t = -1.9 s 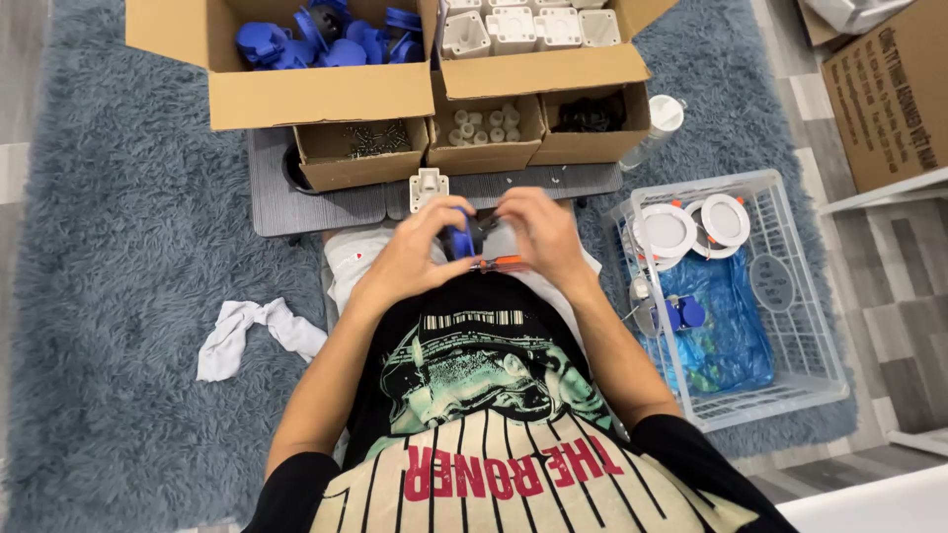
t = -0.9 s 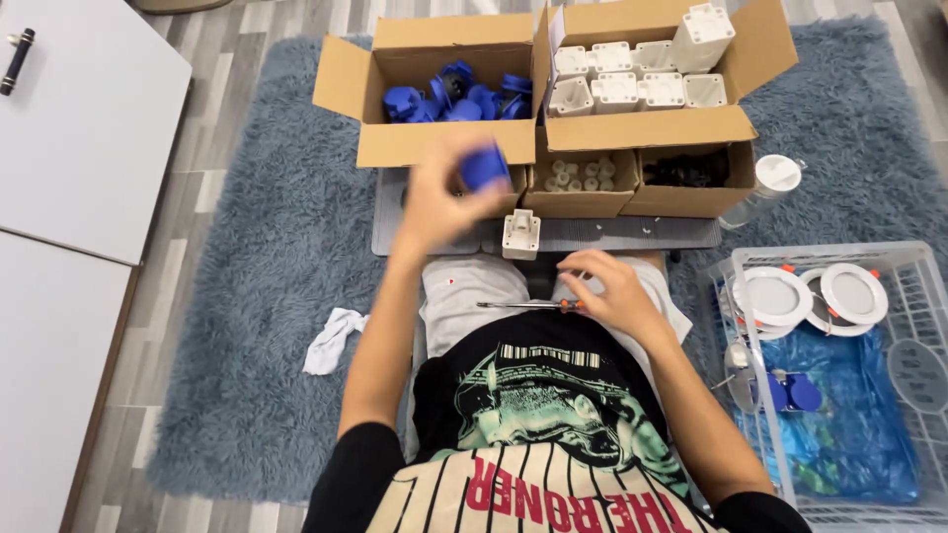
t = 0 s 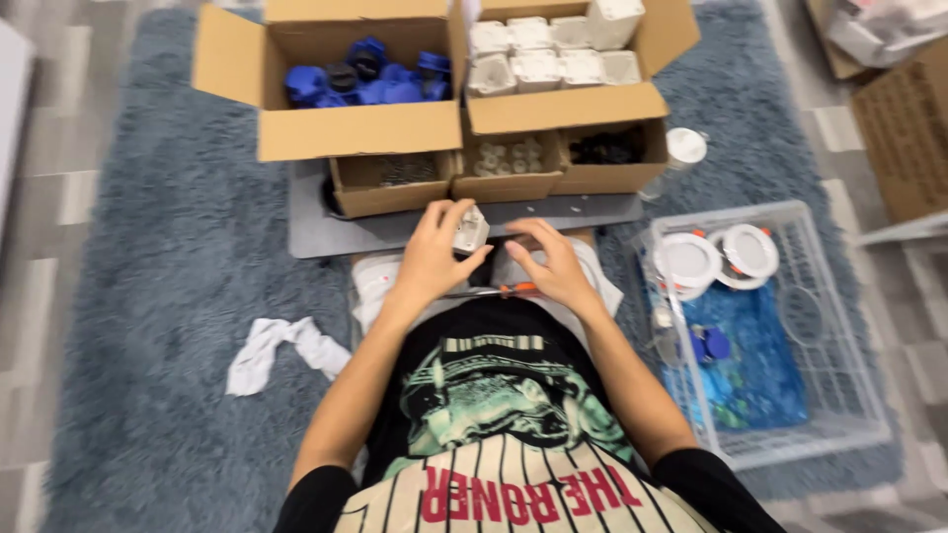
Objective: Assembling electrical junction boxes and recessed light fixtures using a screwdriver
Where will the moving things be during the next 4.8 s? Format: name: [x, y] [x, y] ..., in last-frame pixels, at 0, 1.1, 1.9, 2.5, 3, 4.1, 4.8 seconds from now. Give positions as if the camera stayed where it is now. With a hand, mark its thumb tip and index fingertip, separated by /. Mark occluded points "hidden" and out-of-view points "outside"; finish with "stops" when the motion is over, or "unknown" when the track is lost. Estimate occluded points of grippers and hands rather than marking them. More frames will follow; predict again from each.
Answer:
white plastic junction box housing: [470, 230] hidden hidden hidden [606, 37] stops
white junction box with blue socket cap: [709, 345] hidden hidden [687, 287] [632, 236] [449, 214] [450, 215]
left hand: [488, 251]/[473, 200] [575, 306]/[587, 273] [494, 273]/[490, 241] [497, 276]/[494, 247] [500, 265]/[500, 237] [456, 203]/[434, 204] [451, 207]/[431, 204]

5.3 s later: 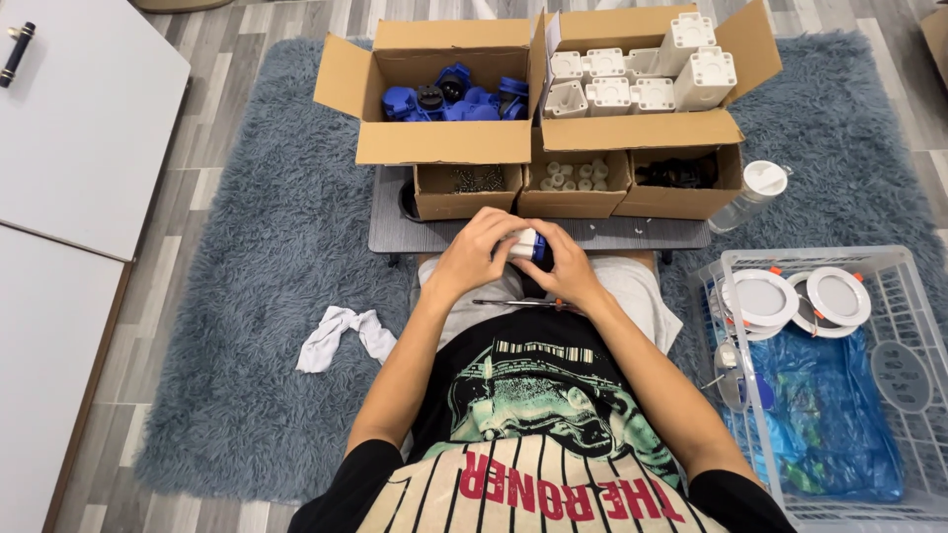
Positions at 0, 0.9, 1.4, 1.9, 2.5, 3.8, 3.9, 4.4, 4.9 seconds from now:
orange-handled screwdriver: [550, 303] [550, 303] [550, 303] [550, 303] [549, 303] [614, 272] stops
left hand: [513, 236]/[529, 225] [516, 236]/[531, 230] [555, 194]/[553, 188] [540, 257]/[540, 230] [537, 254]/[535, 230] [532, 254]/[535, 229] [531, 255]/[535, 226] [523, 258]/[532, 222] [524, 258]/[532, 225]
right hand: [516, 262]/[526, 222] [517, 260]/[527, 220] [517, 259]/[528, 222] [526, 265]/[535, 220] [576, 316]/[569, 298] [661, 274]/[653, 267] [651, 279]/[651, 268] [656, 265]/[643, 258] [657, 262]/[640, 259]

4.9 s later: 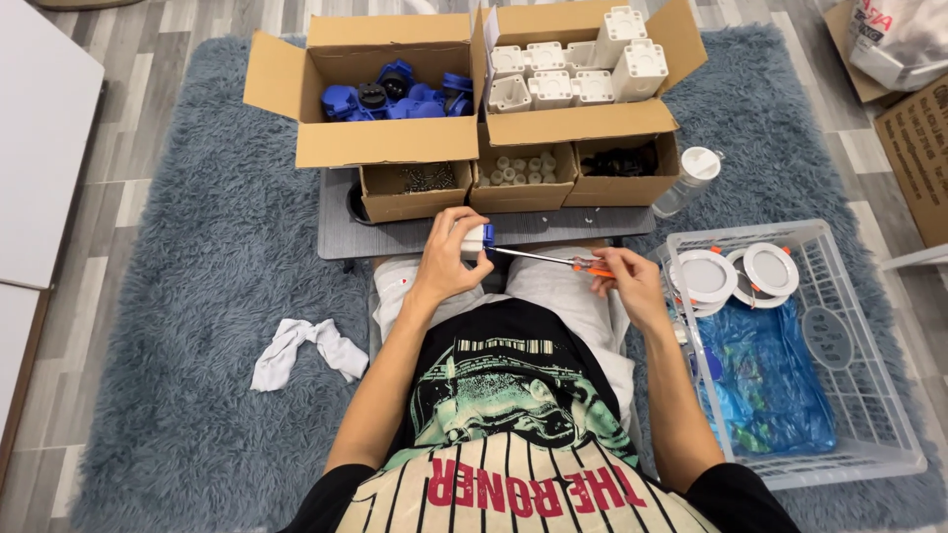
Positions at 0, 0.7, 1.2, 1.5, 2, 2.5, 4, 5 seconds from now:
left hand: [483, 255]/[488, 221] [488, 253]/[488, 220] [488, 251]/[486, 219] [488, 250]/[487, 218] [487, 251]/[486, 219] [486, 252]/[488, 218] [485, 255]/[489, 222] [485, 249]/[487, 247]
right hand: [610, 250]/[595, 248] [608, 257]/[600, 257] [605, 271]/[609, 259] [609, 260]/[603, 250] [606, 265]/[608, 254] [604, 258]/[602, 249] stops

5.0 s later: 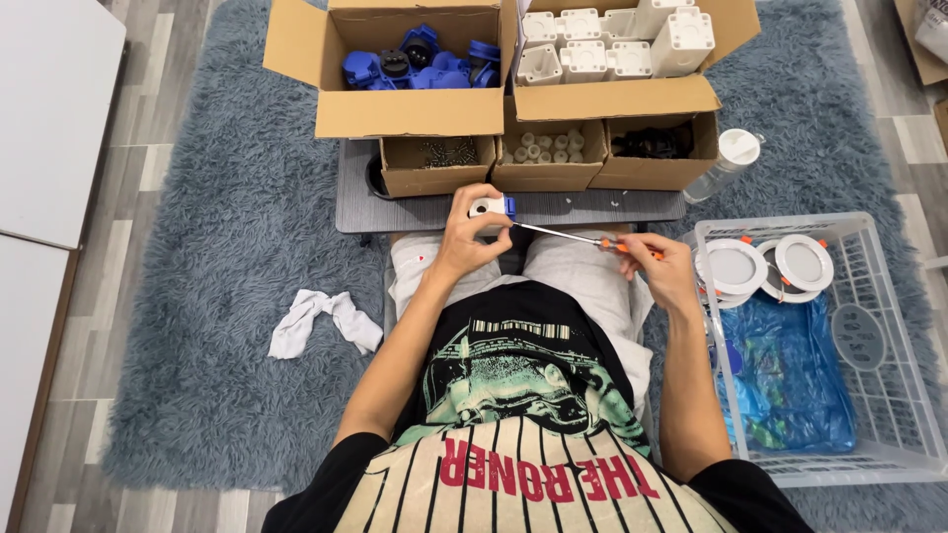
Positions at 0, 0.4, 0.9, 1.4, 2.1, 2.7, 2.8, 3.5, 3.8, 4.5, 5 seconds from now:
orange-handled screwdriver: [597, 243] [600, 240] [605, 239] [612, 231] [609, 227] [599, 231] [599, 231] [594, 237] [593, 236] [588, 243] [591, 234]
left hand: [507, 227]/[510, 225] [509, 225]/[509, 224] [506, 210]/[510, 210] [482, 195]/[477, 193] [499, 237]/[508, 205] [509, 228]/[505, 223] stops
right hand: [630, 239]/[621, 236] [631, 248]/[632, 237] [639, 245]/[637, 234] [648, 244]/[645, 228] [662, 231]/[654, 221] [652, 229]/[644, 224] [651, 229]/[644, 225] [631, 237]/[627, 230] [624, 241]/[622, 230] [623, 234]/[614, 241] [615, 245]/[621, 229]

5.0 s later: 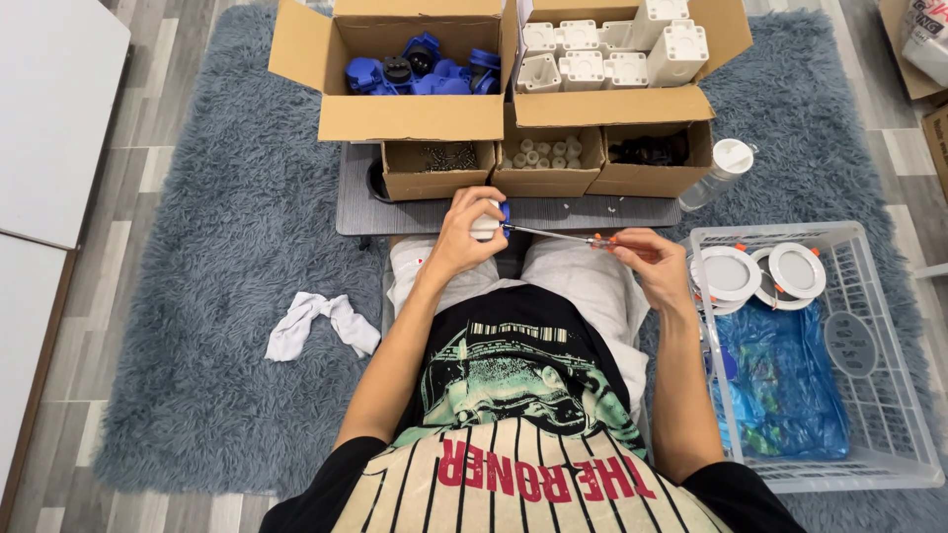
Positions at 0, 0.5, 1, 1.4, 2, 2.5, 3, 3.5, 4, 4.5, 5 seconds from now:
orange-handled screwdriver: [590, 240] [592, 238] [592, 243] [593, 240] [596, 242] [607, 239] [612, 237] [605, 231] [605, 232] [600, 239] [595, 242]
left hand: [503, 234]/[503, 223] [502, 234]/[503, 221] [504, 235]/[504, 221] [503, 234]/[504, 221] [507, 234]/[504, 220] [511, 222]/[517, 217] [458, 170]/[458, 165] [505, 233]/[503, 195] [508, 238]/[506, 216] [505, 227]/[505, 220] [506, 228]/[506, 222]
right hand: [613, 250]/[619, 235] [615, 244]/[623, 225] [621, 242]/[617, 236] [619, 242]/[620, 233] [629, 239]/[625, 236] [642, 236]/[635, 232] [651, 240]/[643, 228] [648, 239]/[641, 226] [656, 232]/[646, 224] [650, 235]/[640, 229] [643, 235]/[628, 235]

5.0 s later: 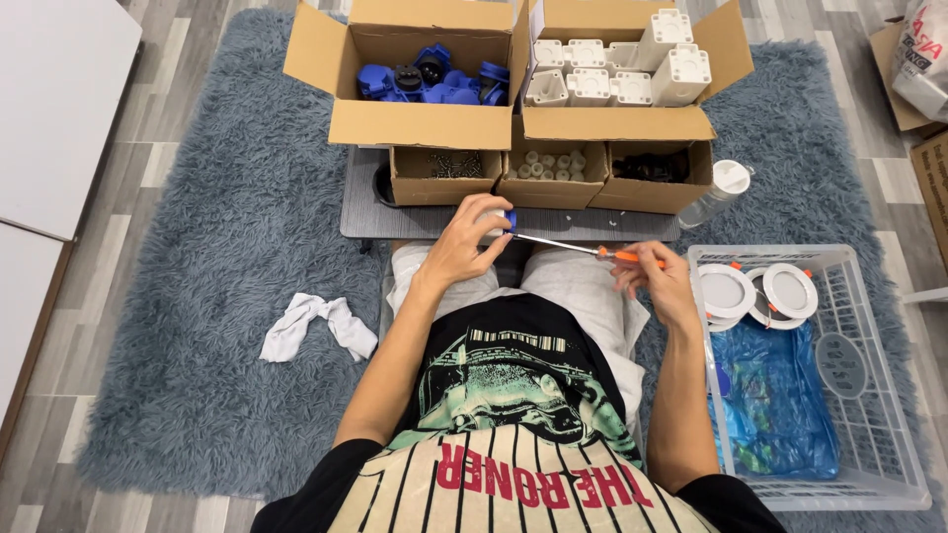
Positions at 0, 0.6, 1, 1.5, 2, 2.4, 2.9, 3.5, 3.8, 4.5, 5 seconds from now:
left hand: [510, 234]/[510, 229] [505, 237]/[511, 230] [503, 239]/[511, 230] [505, 239]/[511, 231] [504, 240]/[509, 231] [501, 239]/[509, 232] [506, 237]/[508, 229] [504, 214]/[507, 212] [462, 178]/[462, 181] [504, 241]/[506, 202] [508, 237]/[506, 228]
right hand: [643, 247]/[627, 247] [636, 242]/[617, 241] [616, 263]/[622, 247] [622, 252]/[625, 240] [616, 261]/[622, 245] [621, 252]/[620, 241] [632, 249]/[624, 246] [642, 247]/[631, 243] stops

